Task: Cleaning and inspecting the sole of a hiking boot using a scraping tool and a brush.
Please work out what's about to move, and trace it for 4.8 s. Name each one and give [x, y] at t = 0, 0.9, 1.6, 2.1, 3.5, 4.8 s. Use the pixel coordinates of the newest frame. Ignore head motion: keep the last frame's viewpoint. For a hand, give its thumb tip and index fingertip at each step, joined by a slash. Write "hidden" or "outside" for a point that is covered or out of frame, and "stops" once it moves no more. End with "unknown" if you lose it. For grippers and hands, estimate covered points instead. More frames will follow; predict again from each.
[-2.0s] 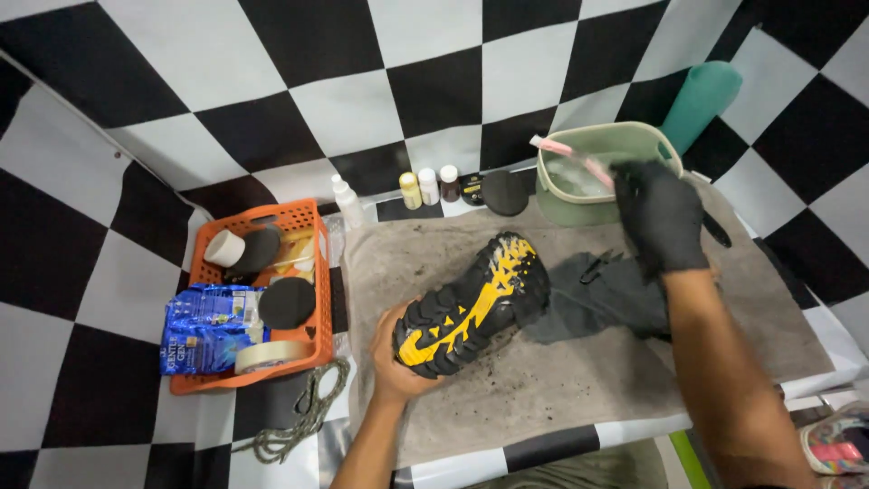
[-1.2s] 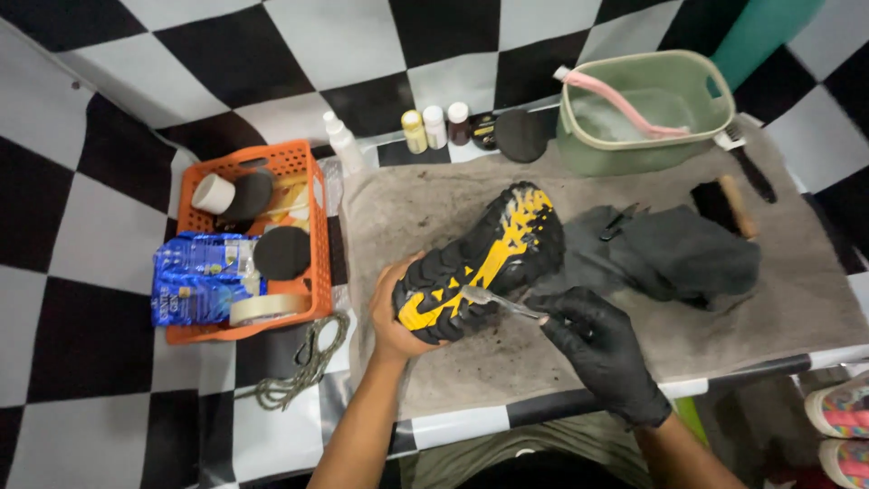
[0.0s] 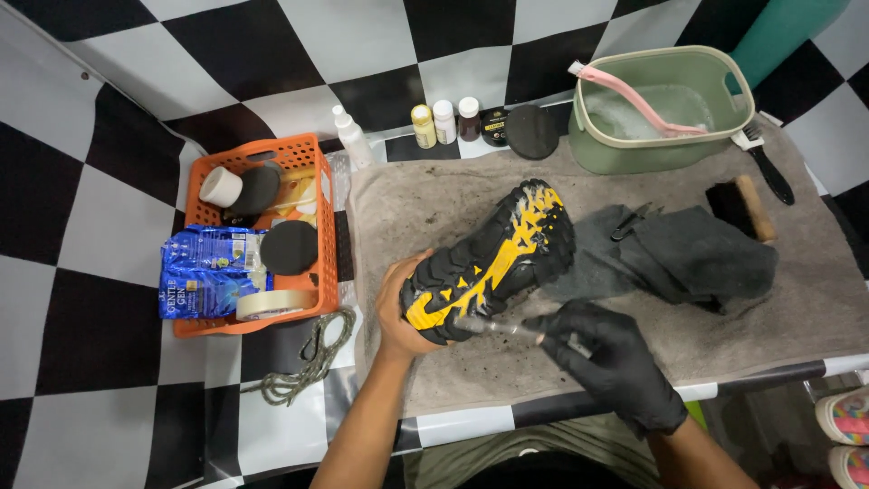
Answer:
clear-handled toothbrush: [505, 329] [521, 308] [533, 309] [545, 274] [526, 277] [528, 306]
left hand: [462, 341]/[423, 261] [465, 314]/[420, 261] [456, 321]/[420, 257] [456, 301]/[420, 261] [461, 302]/[420, 259] [461, 322]/[417, 256]
right hand: [538, 343]/[537, 335] [559, 320]/[568, 307] [575, 336]/[556, 312] [580, 295]/[577, 275] [559, 297]/[553, 280] [555, 342]/[543, 321]

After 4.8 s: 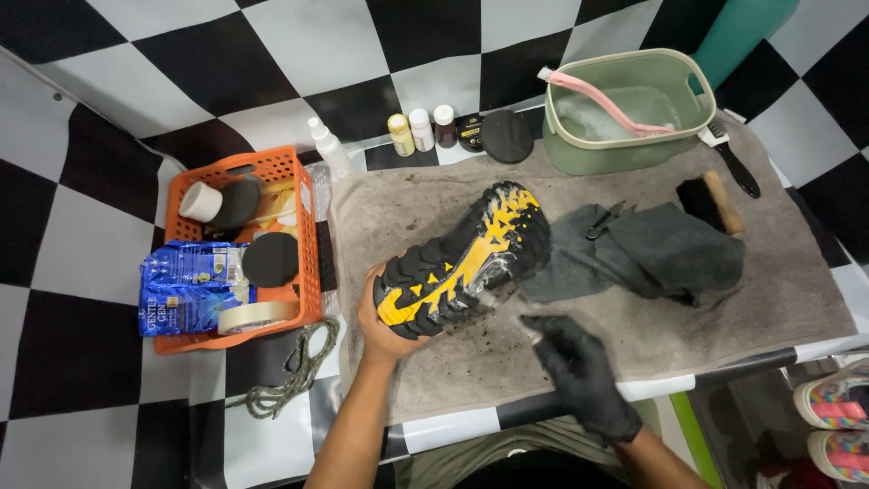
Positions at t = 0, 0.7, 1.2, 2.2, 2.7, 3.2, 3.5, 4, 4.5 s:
black and yellow hiking boot: [464, 264] [458, 258] [450, 248] [451, 249] [455, 249] [458, 250] [457, 251] [458, 255] [462, 263]
clear-handled toothbrush: [508, 307] [495, 300] [480, 295] [491, 282] [644, 203] [591, 130] [611, 130] [534, 241] [499, 284]
left hand: [440, 326]/[396, 263] [434, 319]/[392, 262] [418, 308]/[377, 254] [419, 311]/[380, 255] [435, 308]/[391, 265] [434, 307]/[390, 263] [435, 311]/[392, 265] [436, 317]/[395, 270] [440, 315]/[402, 277]
right hand: [535, 341]/[523, 321] [508, 334]/[503, 320] [485, 336]/[483, 322] [500, 329]/[515, 346] [616, 237]/[618, 249] [609, 126]/[606, 127] [631, 131]/[621, 130] [559, 254]/[547, 234] [532, 304]/[529, 283]

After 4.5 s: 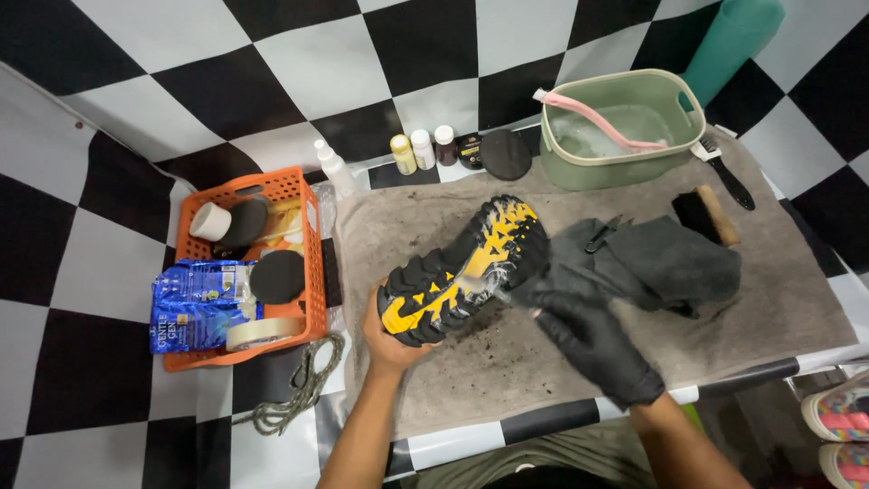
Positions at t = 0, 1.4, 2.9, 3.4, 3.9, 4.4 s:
clear-handled toothbrush: [501, 295] [505, 250] [509, 298] [507, 301] [528, 274] [560, 261]
right hand: [533, 315]/[531, 294] [523, 266]/[517, 246] [539, 308]/[535, 295] [541, 311]/[534, 297] [551, 281]/[549, 266] [586, 285]/[586, 267]

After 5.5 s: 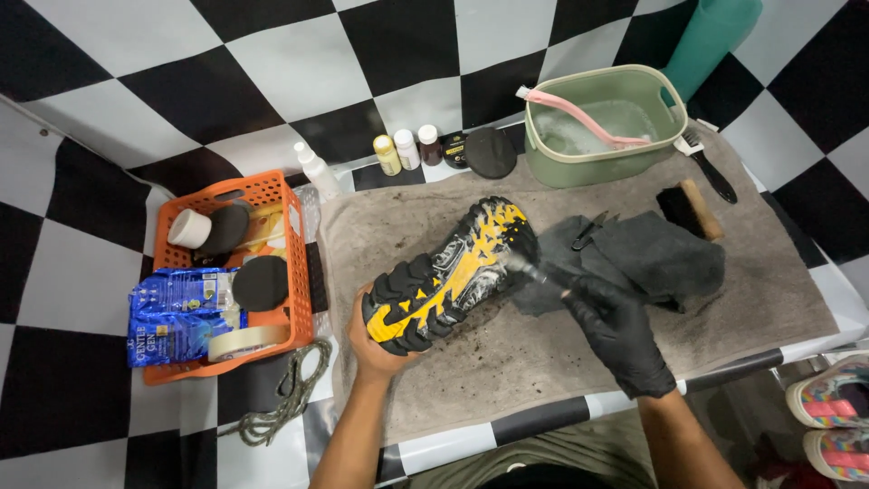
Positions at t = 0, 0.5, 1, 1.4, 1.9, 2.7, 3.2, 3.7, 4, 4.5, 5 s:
clear-handled toothbrush: [539, 276] [539, 297] [522, 279] [523, 276] [530, 284] [568, 264] [561, 141] [602, 137] [539, 245] [484, 301] [488, 305]
left hand: [431, 328]/[391, 290] [428, 342]/[384, 284] [422, 340]/[381, 283] [428, 325]/[390, 293] [434, 329]/[394, 294] [429, 329]/[391, 291] [430, 336]/[390, 293] [431, 335]/[388, 289] [431, 335]/[388, 289] [419, 337]/[378, 280] [411, 329]/[369, 274]
right hand: [560, 291]/[562, 275] [569, 326]/[563, 309] [547, 304]/[540, 298] [543, 285]/[541, 278] [552, 292]/[541, 276] [602, 290]/[604, 271] [575, 126]/[582, 129] [630, 151]/[621, 139] [555, 243]/[551, 232] [520, 332]/[511, 315] [518, 342]/[505, 312]

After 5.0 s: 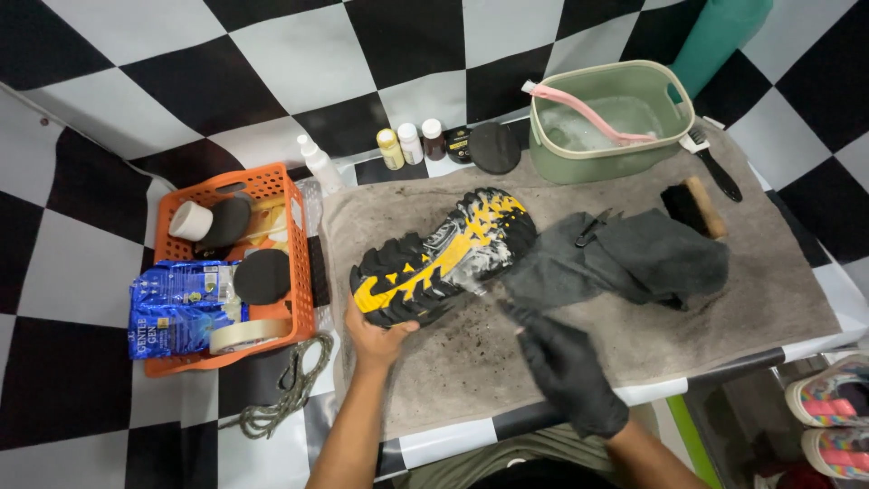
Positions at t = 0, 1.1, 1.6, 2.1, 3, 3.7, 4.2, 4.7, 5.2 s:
black and yellow hiking boot: [444, 259] [445, 260] [447, 261] [445, 259] [452, 269] [456, 275] stops
clear-handled toothbrush: [492, 302] [523, 265] [545, 258] [546, 274] [513, 259] [492, 286] [486, 282] [480, 276] [480, 273]
left hand: [414, 325]/[371, 270] [423, 322]/[379, 274] [426, 324]/[382, 276] [421, 321]/[379, 277] [431, 334]/[391, 288] [436, 331]/[391, 286] [438, 342]/[393, 287] [439, 345]/[392, 284] [436, 345]/[392, 279]
right hand: [521, 339]/[508, 309] [547, 283]/[537, 262] [567, 270]/[560, 257] [562, 286]/[560, 268] [544, 271]/[537, 259] [514, 296]/[503, 283] [516, 292]/[505, 283] [506, 282]/[495, 267] [512, 305]/[500, 282]

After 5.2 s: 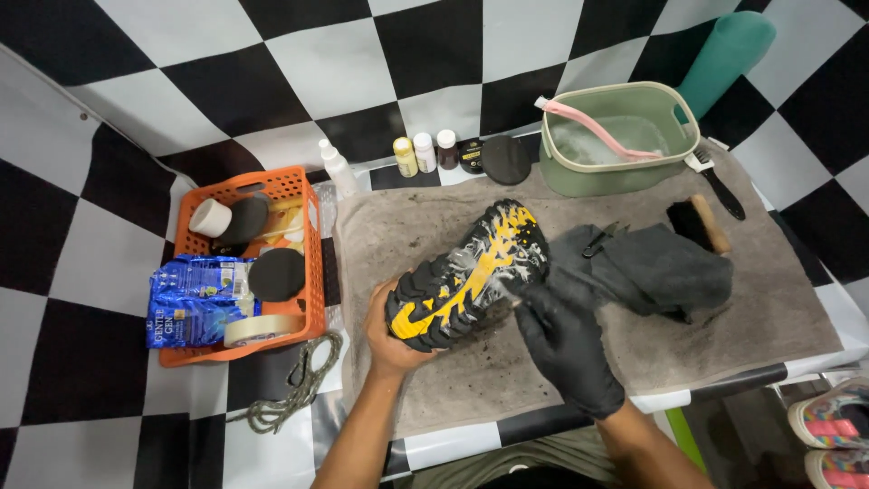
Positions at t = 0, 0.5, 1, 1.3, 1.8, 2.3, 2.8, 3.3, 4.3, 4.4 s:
clear-handled toothbrush: [490, 277] [459, 310] [488, 307] [465, 282] [471, 283] [489, 299] [506, 317] [508, 317] [477, 268] [498, 286]
left hand: [445, 345]/[405, 280] [448, 346]/[403, 281] [453, 341]/[408, 284] [457, 331]/[411, 286] [451, 348]/[411, 286] [455, 359]/[416, 290] [452, 359]/[412, 288] [449, 344]/[407, 279] [454, 338]/[413, 291] [457, 340]/[413, 294]
right hand: [520, 309]/[509, 286] [495, 336]/[482, 312] [526, 322]/[524, 301] [497, 302]/[488, 283] [508, 307]/[494, 287] [521, 319]/[507, 297] [537, 340]/[528, 332] [545, 346]/[536, 331] [512, 298]/[505, 278] [519, 316]/[515, 293]

